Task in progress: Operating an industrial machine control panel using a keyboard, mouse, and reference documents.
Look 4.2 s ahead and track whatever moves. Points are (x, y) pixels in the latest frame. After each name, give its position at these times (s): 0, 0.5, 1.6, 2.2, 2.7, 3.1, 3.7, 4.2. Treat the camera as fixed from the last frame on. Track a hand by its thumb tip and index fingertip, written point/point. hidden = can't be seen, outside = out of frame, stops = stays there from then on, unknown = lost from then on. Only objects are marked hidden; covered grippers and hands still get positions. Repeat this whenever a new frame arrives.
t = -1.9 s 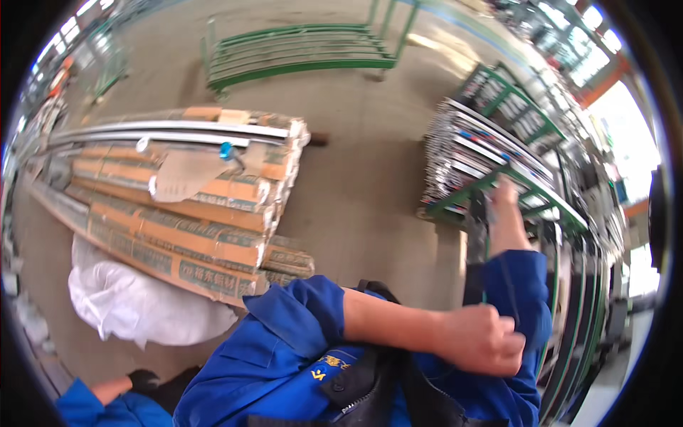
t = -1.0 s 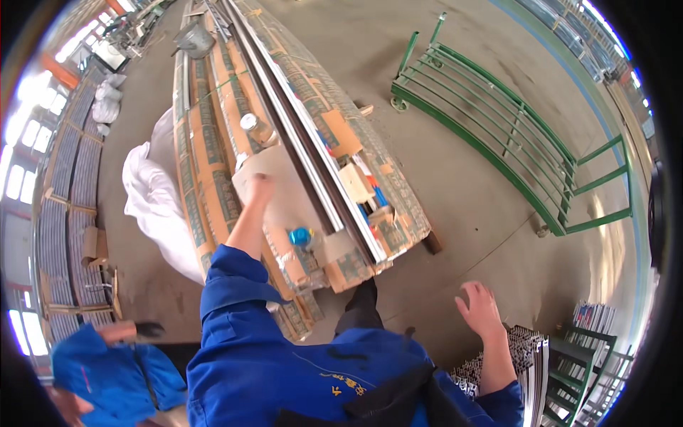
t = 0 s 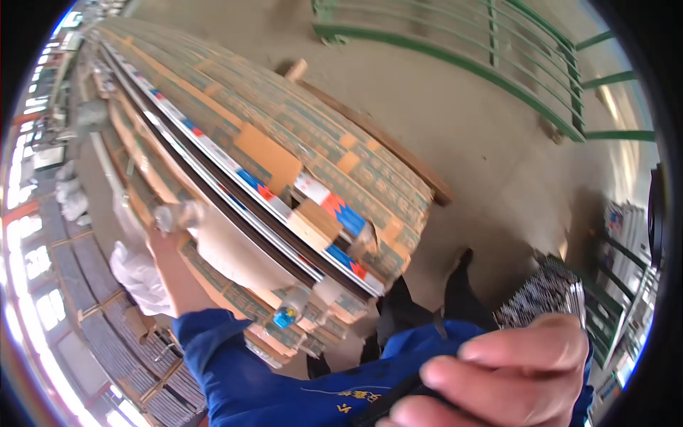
clear water bottle with white lid: (179, 216) (477, 226) (646, 216) hidden hidden hidden hidden hidden
left hand: (156, 215)/(162, 209) (498, 263)/(472, 230) unknown
right hand: (418, 407)/(423, 409) (604, 255)/(610, 238) (649, 212)/(652, 207) unknown

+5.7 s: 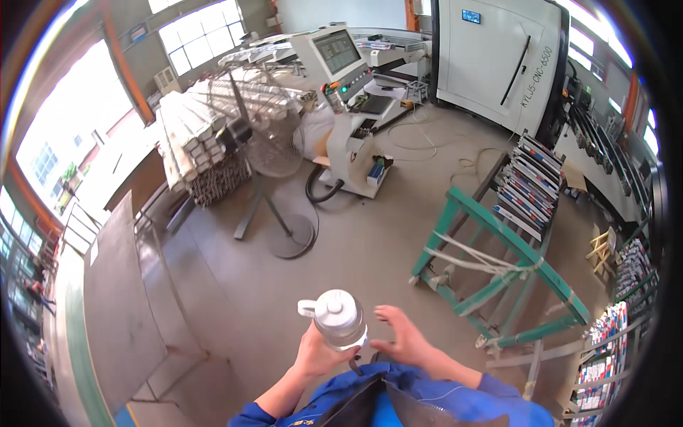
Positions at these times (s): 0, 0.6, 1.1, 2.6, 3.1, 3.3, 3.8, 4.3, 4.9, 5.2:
clear water bottle with white lid: (340, 319) (347, 72) (380, 57) (282, 108) (272, 123) (267, 133) stops
left hand: (357, 349)/(339, 315) (349, 104)/(334, 93) (388, 93)/(385, 85) (288, 124)/(273, 134) (277, 137)/(267, 149) (275, 148)/(270, 161) (325, 146)/(325, 153) (363, 136)/(363, 143) stops
right hand: (370, 343)/(378, 311) (432, 149)/(436, 148) (392, 91)/(396, 86) (372, 84)/(371, 87) (369, 85)/(369, 89) (367, 83)/(368, 88) (394, 93)/(394, 93) (390, 96)/(385, 88) stops

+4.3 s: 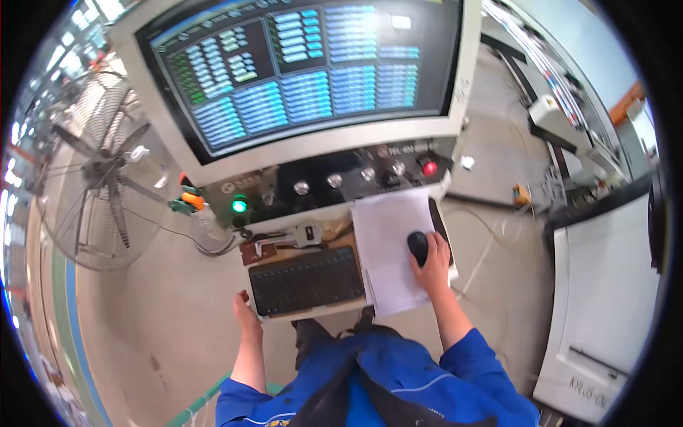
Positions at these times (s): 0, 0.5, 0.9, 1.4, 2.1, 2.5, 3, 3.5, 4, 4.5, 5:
right hand: (413, 258)/(429, 233) (411, 255)/(420, 231) (409, 256)/(411, 238) (408, 257)/(409, 240) (407, 257)/(409, 240) (408, 257)/(409, 240) (414, 254)/(414, 239) (416, 256)/(415, 240) (415, 255)/(419, 237) (416, 252)/(426, 232) (416, 253)/(423, 233)

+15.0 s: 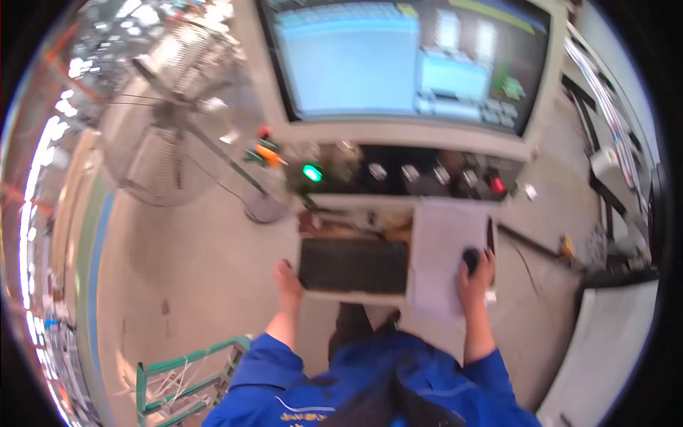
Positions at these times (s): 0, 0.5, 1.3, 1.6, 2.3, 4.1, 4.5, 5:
black smartphone: hidden hidden hidden hidden hidden (375, 317) (385, 320) (392, 319)
left hand: (282, 263)/(289, 265) (270, 259)/(278, 259) (332, 359)/(330, 355) (339, 343)/(339, 345) (339, 361)/(340, 357) (347, 324)/(382, 311) (359, 325)/(389, 310) (366, 325)/(393, 311)
right hand: (466, 265)/(481, 250) (469, 263)/(485, 248) (478, 326)/(480, 326) (473, 323)/(475, 321) (447, 325)/(445, 315) (398, 317)/(397, 306) (400, 309)/(405, 286) (402, 297)/(410, 282)

